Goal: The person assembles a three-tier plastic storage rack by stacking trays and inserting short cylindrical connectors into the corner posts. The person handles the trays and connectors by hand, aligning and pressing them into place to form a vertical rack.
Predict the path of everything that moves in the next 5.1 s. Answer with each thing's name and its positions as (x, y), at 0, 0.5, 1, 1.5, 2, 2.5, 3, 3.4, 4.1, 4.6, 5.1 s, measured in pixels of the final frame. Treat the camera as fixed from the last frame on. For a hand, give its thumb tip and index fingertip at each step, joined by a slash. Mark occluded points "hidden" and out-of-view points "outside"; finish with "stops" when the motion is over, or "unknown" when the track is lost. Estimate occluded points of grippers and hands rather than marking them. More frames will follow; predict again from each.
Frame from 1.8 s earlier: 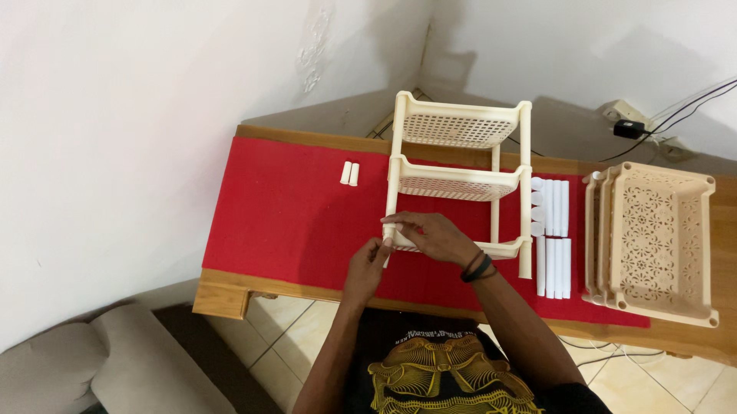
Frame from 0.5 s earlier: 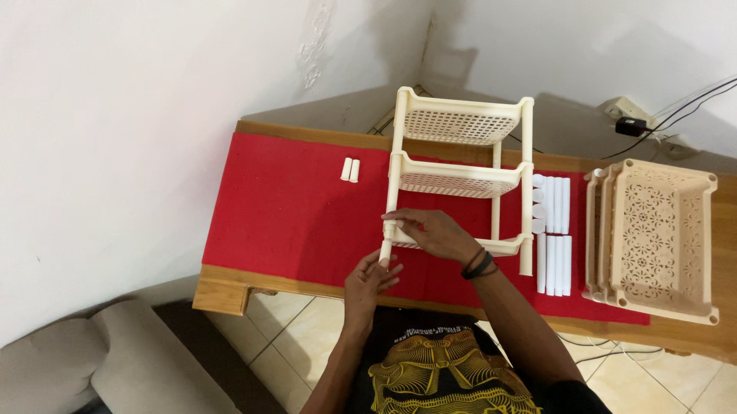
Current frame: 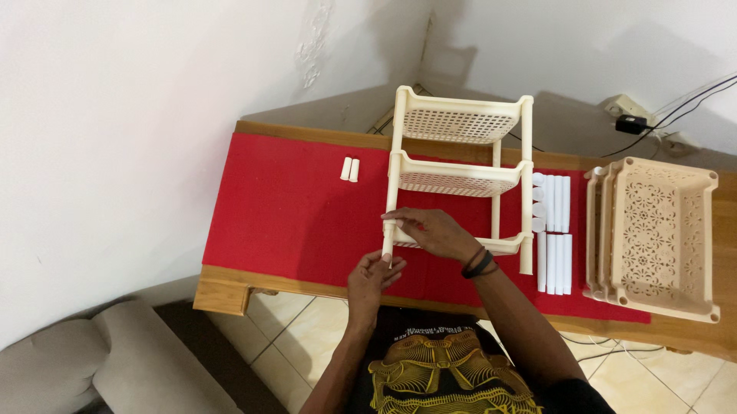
cream three-tier plastic rack: (458, 177) (457, 177) (458, 175) (460, 180) (459, 179) (460, 178) (458, 183) (459, 185) (442, 179) (436, 181) (447, 193)
short cream cylindrical connector: (387, 252) (386, 250) (387, 249) (388, 250) (388, 250) (388, 246) (383, 247) (380, 249) (406, 273) hidden hidden
left hand: (384, 256)/(389, 252) (383, 254)/(387, 248) (386, 247)/(390, 246) (386, 244)/(392, 246) (387, 241)/(391, 246) (366, 200)/(373, 204) (394, 181)/(397, 182) (395, 183)/(398, 185) (431, 195)/(425, 175) (515, 231)/(479, 185) (534, 248)/(503, 201)
right hand: (396, 224)/(385, 217) (396, 224)/(385, 218) (399, 223)/(386, 217) (399, 227)/(387, 222) (399, 227)/(386, 219) (504, 189)/(498, 180) (528, 188)/(525, 180) (520, 197)/(523, 185) (509, 213)/(506, 201) (479, 225)/(475, 213) (478, 229)/(467, 215)

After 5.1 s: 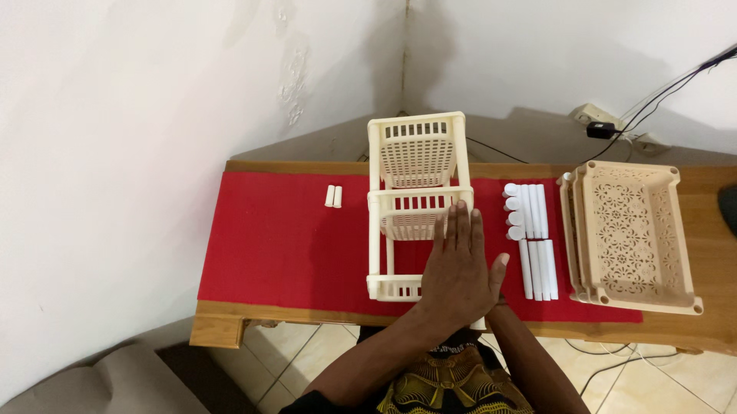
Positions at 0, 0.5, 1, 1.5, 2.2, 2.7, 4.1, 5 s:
cream three-tier plastic rack: (420, 209) (428, 210) (440, 213) (435, 214) (411, 208) (419, 213) (433, 216) (433, 213)
short cream cylindrical connector: hidden hidden (488, 318) (485, 322) (496, 309) (496, 301) (478, 298) (480, 288)
left hand: (504, 255)/(471, 213) (507, 259)/(481, 215) (450, 251)/(421, 201) (416, 243)/(387, 205) (456, 248)/(443, 208) (497, 258)/(476, 211) (375, 226)/(359, 201) (413, 242)/(395, 207)
right hand: (458, 241)/(448, 228) (460, 239)/(453, 228) (500, 234)/(510, 214) (443, 247)/(464, 207) (472, 234)/(482, 199) (496, 229)/(493, 206) (475, 237)/(510, 204) (451, 244)/(473, 207)

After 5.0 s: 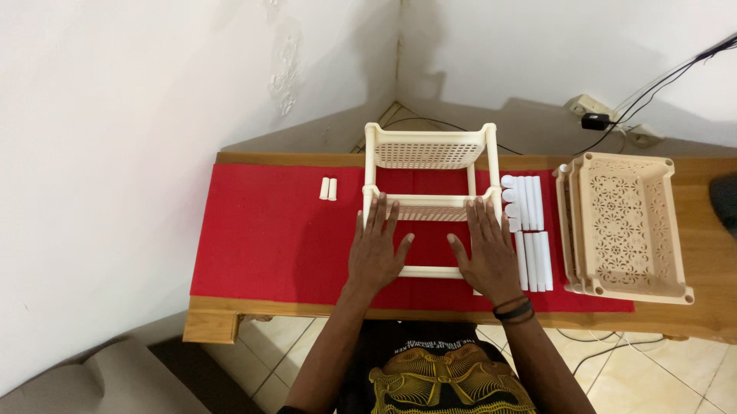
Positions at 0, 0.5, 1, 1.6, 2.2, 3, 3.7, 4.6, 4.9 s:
cream three-tier plastic rack: (431, 207) (432, 193) (433, 183) (432, 186) stops
short cream cylindrical connector: (478, 280) (479, 274) (478, 264) (477, 265) (472, 265) (466, 264) stops
left hand: (411, 236)/(393, 201) (412, 218)/(396, 185) (413, 208)/(397, 175) (413, 209)/(395, 178) (390, 204)/(373, 172) (315, 214)/(303, 188) (316, 209)/(308, 191) (305, 206)/(299, 203) (283, 211)/(278, 207)
right hand: (450, 238)/(471, 201) (452, 220)/(473, 185) (454, 209)/(474, 175) (452, 211)/(474, 176) (408, 212)/(429, 171) (329, 218)/(324, 186) (324, 212)/(321, 184) (312, 195)/(312, 179) (287, 198)/(294, 179)

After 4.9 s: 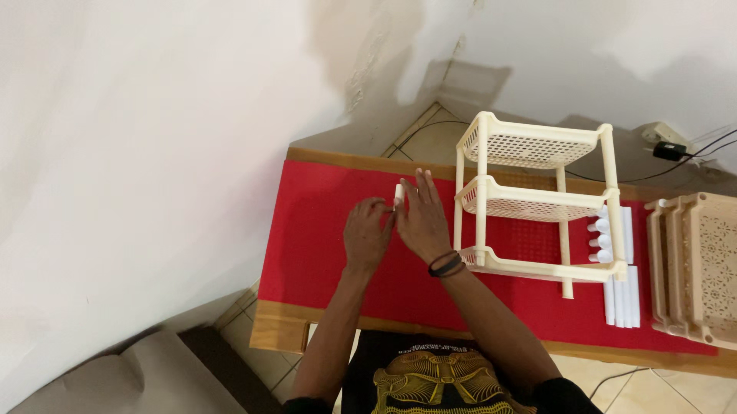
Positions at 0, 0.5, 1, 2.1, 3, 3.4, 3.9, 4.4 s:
short cream cylindrical connector: hidden (438, 197) (561, 221) (613, 229) (613, 247) (622, 251) (620, 246) (616, 247)
left hand: (394, 215)/(388, 210) (431, 222)/(424, 216) (555, 248)/(551, 242) (602, 235)/(603, 240) (619, 240)/(613, 247) (631, 244)/(627, 247) (638, 264)/(631, 242) (639, 275)/(644, 231)
right hand: (399, 202)/(406, 181) (434, 206)/(443, 179) (560, 230)/(569, 206) (621, 238)/(638, 220) (620, 263)/(625, 253) (627, 265)/(631, 252) (636, 261)/(638, 243) (628, 254)/(613, 241)

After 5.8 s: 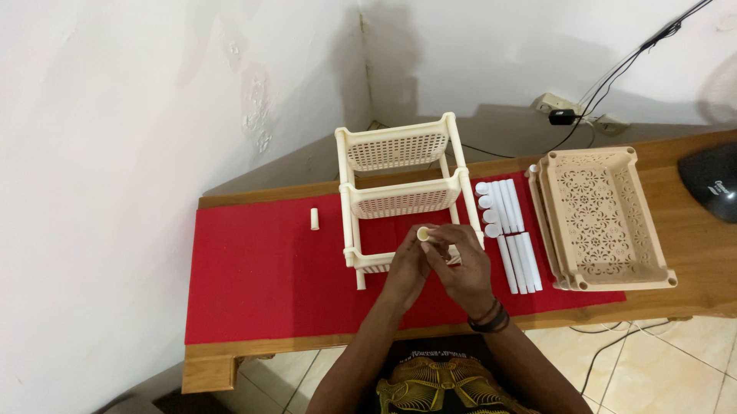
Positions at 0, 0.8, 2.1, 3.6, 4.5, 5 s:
short cream cylindrical connector: (424, 235) (418, 232) (415, 236) (485, 263) stops
left hand: (424, 234)/(437, 230) (410, 225)/(414, 213) (427, 252)/(415, 215) (478, 251)/(495, 235) (488, 232)/(463, 213) (491, 238)/(465, 209)
right hand: (425, 246)/(432, 229) (419, 253)/(424, 244) (430, 250)/(424, 232) (493, 268)/(487, 249) (486, 266)/(482, 254) (487, 263)/(483, 252)

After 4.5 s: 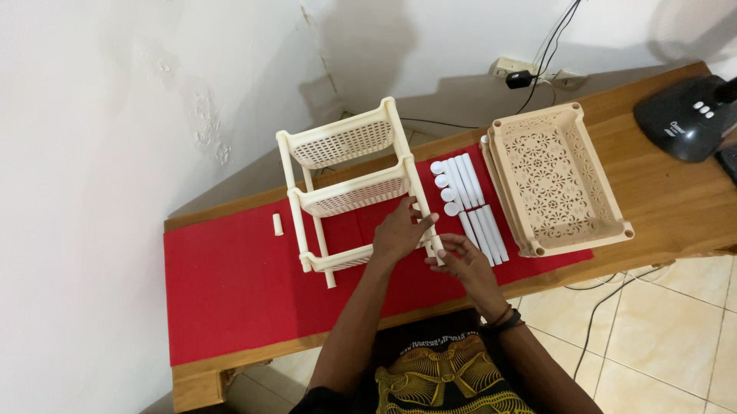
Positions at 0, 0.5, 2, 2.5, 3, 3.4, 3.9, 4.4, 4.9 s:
left hand: (439, 217)/(417, 201) (442, 223)/(418, 196) (431, 212)/(417, 195) (432, 211)/(419, 195) (433, 211)/(420, 196) (434, 212)/(421, 198) (434, 212)/(421, 197) (434, 214)/(421, 204) (430, 222)/(419, 218)
right hand: (441, 251)/(439, 239) (441, 248)/(439, 237) (437, 243)/(436, 232) (436, 266)/(441, 215) (436, 266)/(432, 207) (437, 263)/(431, 211) (437, 263)/(431, 210) (436, 264)/(431, 211) (432, 260)/(435, 214)

